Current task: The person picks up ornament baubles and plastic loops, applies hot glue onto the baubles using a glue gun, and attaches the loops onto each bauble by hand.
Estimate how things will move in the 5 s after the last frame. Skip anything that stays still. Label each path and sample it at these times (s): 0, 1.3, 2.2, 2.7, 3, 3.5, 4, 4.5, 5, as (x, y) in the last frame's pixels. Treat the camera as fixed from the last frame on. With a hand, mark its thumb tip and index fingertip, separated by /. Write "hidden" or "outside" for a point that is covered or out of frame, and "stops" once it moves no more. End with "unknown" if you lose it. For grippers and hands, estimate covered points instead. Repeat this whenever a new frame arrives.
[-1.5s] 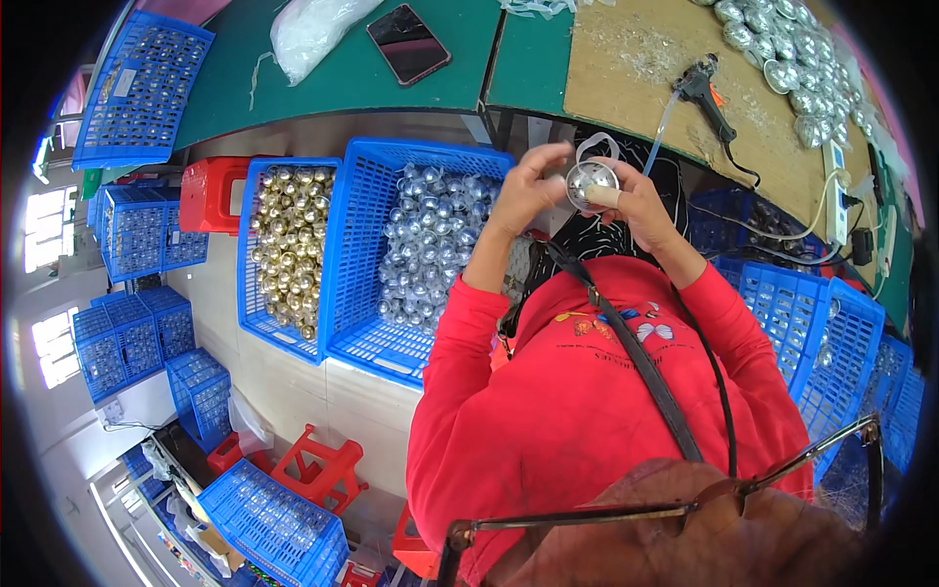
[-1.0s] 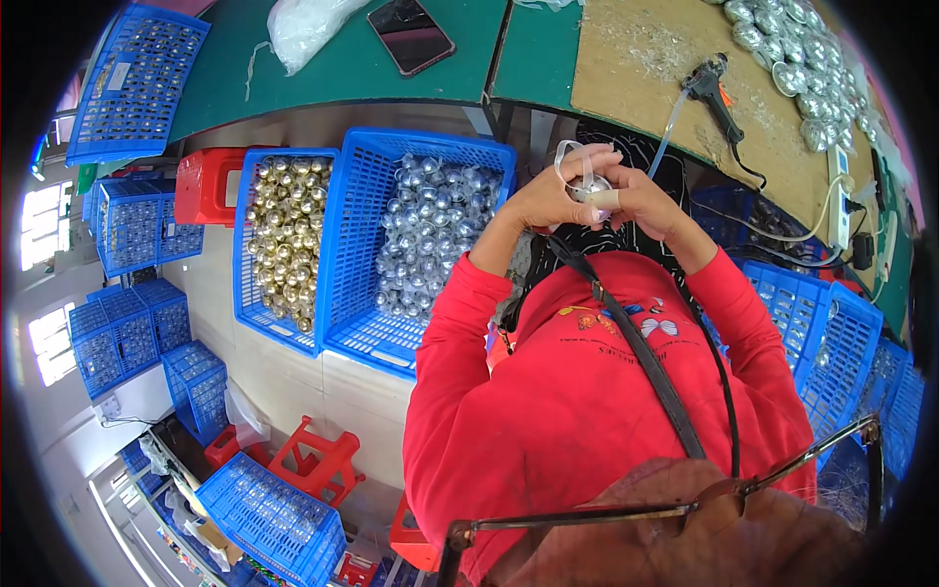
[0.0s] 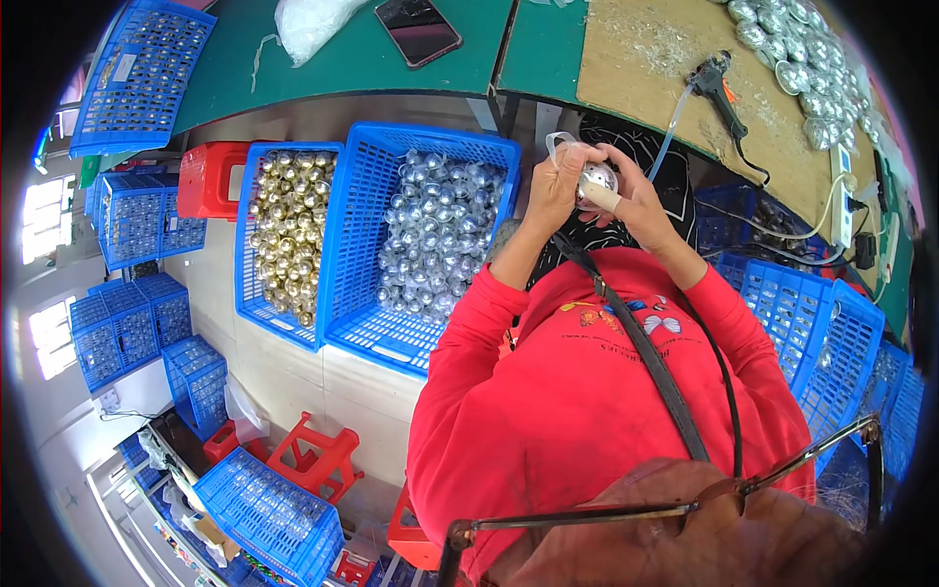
silver bauble with hanging loop: (596, 183) (585, 178) (585, 184) (582, 181) (580, 179) (586, 174) (591, 161) (590, 155) (584, 158)
black hot glue gun with orange trigger: (713, 84) (713, 84) (713, 84) (713, 84) (713, 84) (710, 79) (752, 90) (672, 160) (642, 184)
left hand: (574, 148)/(598, 160) (563, 146)/(589, 155) (564, 147)/(592, 163) (560, 142)/(588, 155) (558, 139)/(585, 153) (567, 135)/(593, 150) (570, 118)/(600, 138) (571, 111)/(597, 128) (566, 115)/(592, 133)
right hand: (595, 191)/(598, 150) (599, 193)/(601, 187) (590, 205)/(595, 201) (621, 184)/(628, 185) (650, 156)/(660, 164) (720, 90)/(740, 79) (746, 105)/(739, 101) (674, 185)/(666, 185) (635, 203)/(645, 204)

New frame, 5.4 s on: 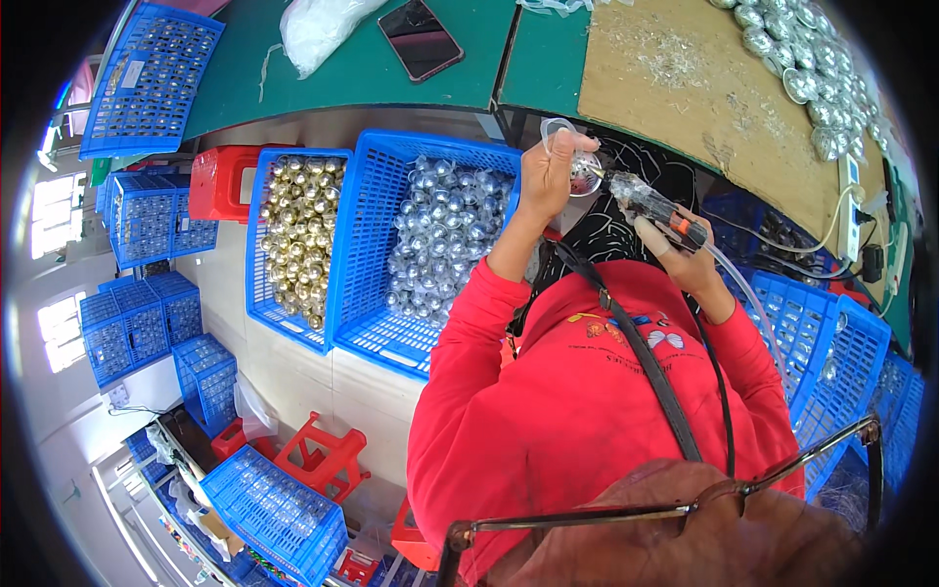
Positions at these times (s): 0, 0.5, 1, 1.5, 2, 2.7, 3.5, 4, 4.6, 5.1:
silver bauble with hanging loop: (581, 173) (578, 177) (578, 181) (579, 184) (576, 184) (575, 186) (571, 180) (551, 157) (536, 114) (534, 104)
black hot glue gun with orange trigger: (653, 207) (654, 213) (647, 216) (643, 217) (643, 222) (636, 228) (673, 210) (711, 89) (706, 76) (706, 76)
left hand: (560, 133)/(590, 148) (558, 138)/(586, 152) (560, 144)/(585, 156) (561, 146)/(586, 158) (556, 145)/(585, 158) (555, 148)/(581, 160) (549, 143)/(579, 153) (524, 120)/(559, 134) (505, 82)/(540, 94) (493, 80)/(529, 82)
right hand: (638, 230)/(641, 219) (640, 237)/(636, 221) (633, 238)/(631, 221) (628, 240)/(628, 221) (628, 241)/(628, 225) (622, 247)/(626, 237) (656, 225)/(656, 214) (716, 118)/(728, 106) (587, 87)/(584, 56) (556, 123)/(576, 56)

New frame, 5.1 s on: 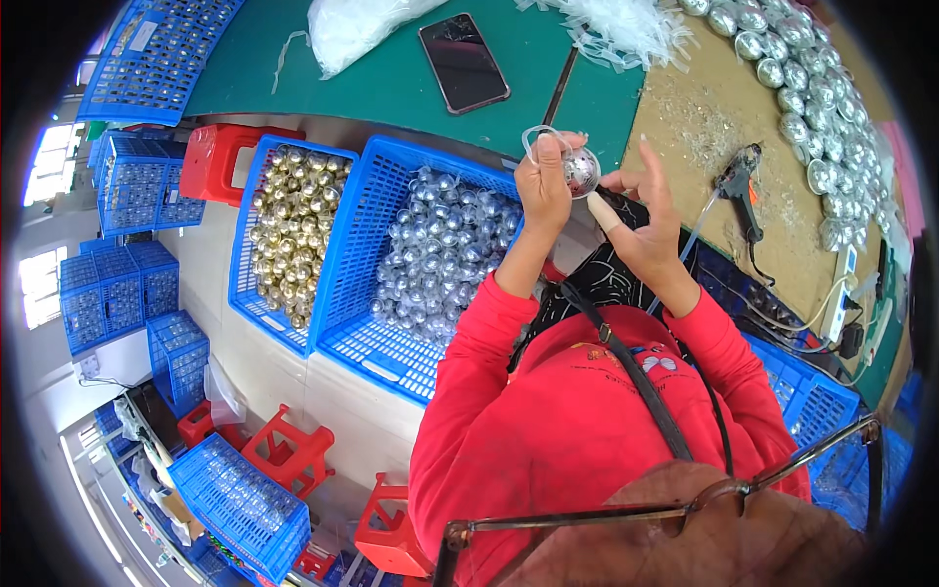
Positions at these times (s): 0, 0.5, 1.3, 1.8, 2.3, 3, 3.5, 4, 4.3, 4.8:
silver bauble with hanging loop: (578, 172) (578, 176) (577, 179) (571, 183) (570, 191) (620, 224) (628, 239) (629, 243) (627, 245) (626, 251)
small sheer white ribbon bow: hidden hidden hidden hidden (650, 70) (647, 161) (660, 214) (656, 211) stops
left hand: (543, 138)/(576, 144) (547, 147)/(577, 152) (543, 143)/(573, 150) (538, 148)/(574, 156) (540, 155)/(572, 161) (619, 167)/(639, 191) (635, 190)/(646, 201) (626, 191)/(644, 198) (618, 195)/(637, 197) (618, 204)/(635, 203)
right hand: (599, 202)/(639, 141) (590, 199)/(620, 143) (595, 242)/(603, 197) (645, 81)/(647, 39) (647, 75)/(648, 37) (676, 181)/(647, 118) (677, 203)/(657, 139) (677, 216)/(665, 182) (672, 219)/(673, 179) (663, 214)/(682, 176)

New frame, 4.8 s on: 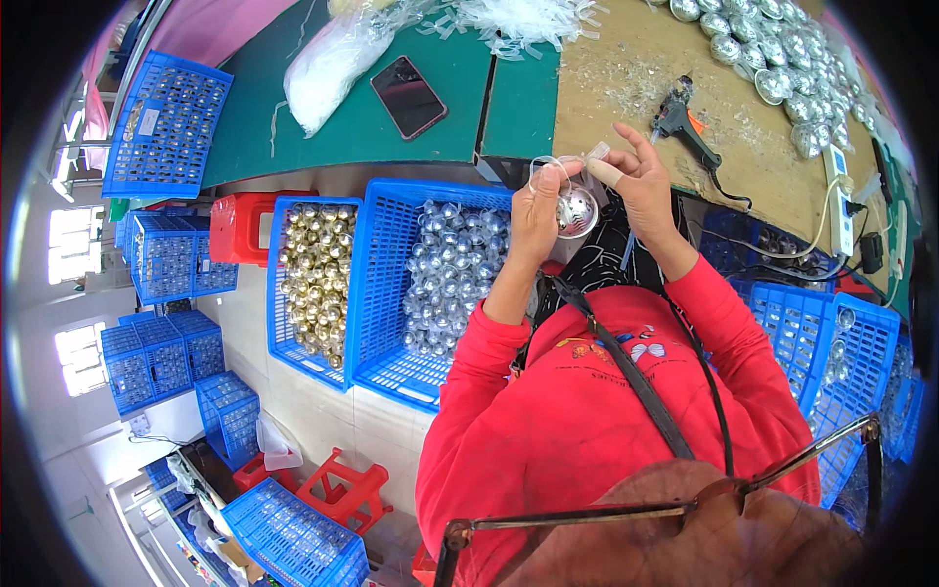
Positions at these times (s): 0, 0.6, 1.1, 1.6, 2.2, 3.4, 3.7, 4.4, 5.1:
silver bauble with hanging loop: (574, 211) (562, 205) (564, 192) (564, 202) (564, 208) (568, 220) (567, 223) (566, 223) (581, 212)
small sheer white ribbon bow: (593, 160) (608, 191) (565, 214) (563, 197) (562, 197) (563, 202) (561, 206) (558, 204) (574, 199)
left hand: (546, 169)/(573, 167) (533, 166)/(563, 166) (538, 169)/(561, 162) (537, 178)/(561, 171) (538, 183)/(560, 174) (558, 216)/(562, 174) (557, 222)/(546, 167) (553, 223)/(515, 160) (576, 218)/(535, 153)
right hand: (595, 166)/(612, 129) (622, 189)/(624, 139) (577, 215)/(585, 171) (573, 204)/(584, 163) (571, 203)/(583, 164) (572, 206)/(589, 168) (572, 208)/(587, 168) (591, 199)/(592, 174) (570, 234)/(598, 167)

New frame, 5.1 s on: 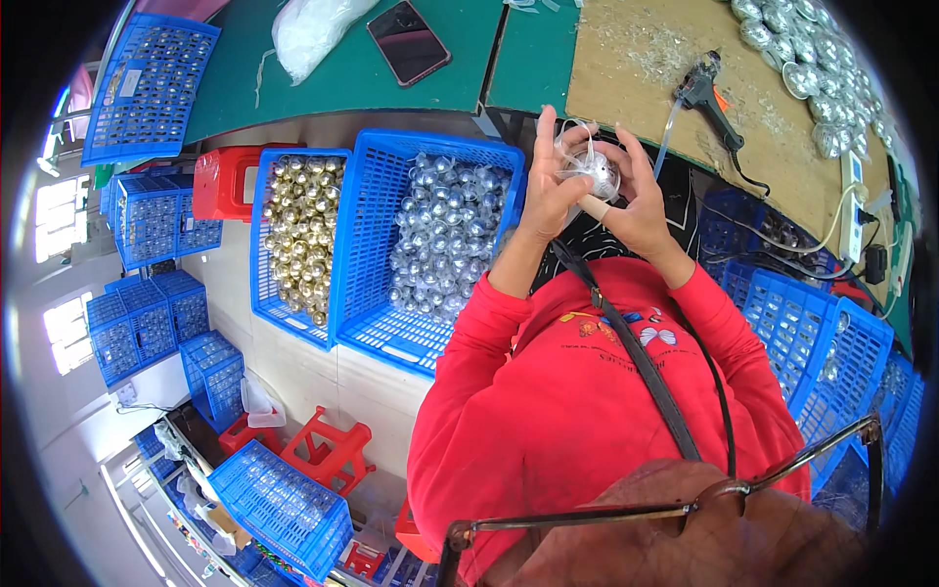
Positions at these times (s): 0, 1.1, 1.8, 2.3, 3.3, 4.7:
silver bauble with hanging loop: (594, 176) (596, 172) (592, 183) (585, 190) (588, 185) (475, 236)
small sheer white ribbon bow: (588, 161) (591, 153) (587, 167) (573, 181) (581, 175) hidden
left hand: (589, 182)/(548, 107) (574, 164)/(538, 108) (579, 195)/(584, 186) (554, 198)/(558, 193) (588, 201)/(541, 145) (456, 217)/(458, 212)
right hand: (581, 198)/(616, 130) (590, 198)/(611, 126) (579, 209)/(606, 133) (579, 219)/(602, 136) (579, 215)/(615, 142) outside

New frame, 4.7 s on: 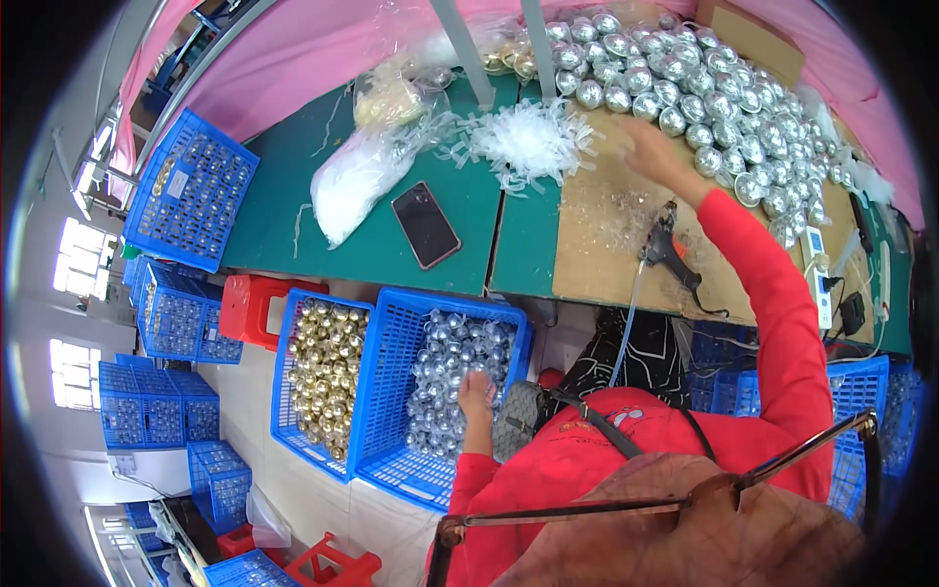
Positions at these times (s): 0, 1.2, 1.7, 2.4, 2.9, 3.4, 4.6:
silver bauble with hanging loop: (646, 107) (607, 177) (596, 263) (579, 303) (578, 313) (578, 314) (564, 328)
left hand: (469, 374)/(471, 369) (565, 263)/(541, 230) (585, 291)/(555, 261) (552, 293)/(545, 271) (546, 291)/(545, 275) (530, 314)/(540, 292) (587, 350)/(520, 289)
right hand: (624, 147)/(614, 117) (609, 176)/(598, 161) (610, 248)/(593, 246) (596, 287)/(578, 280) (592, 297)/(574, 291) (588, 306)/(576, 292) (579, 311)/(566, 299)

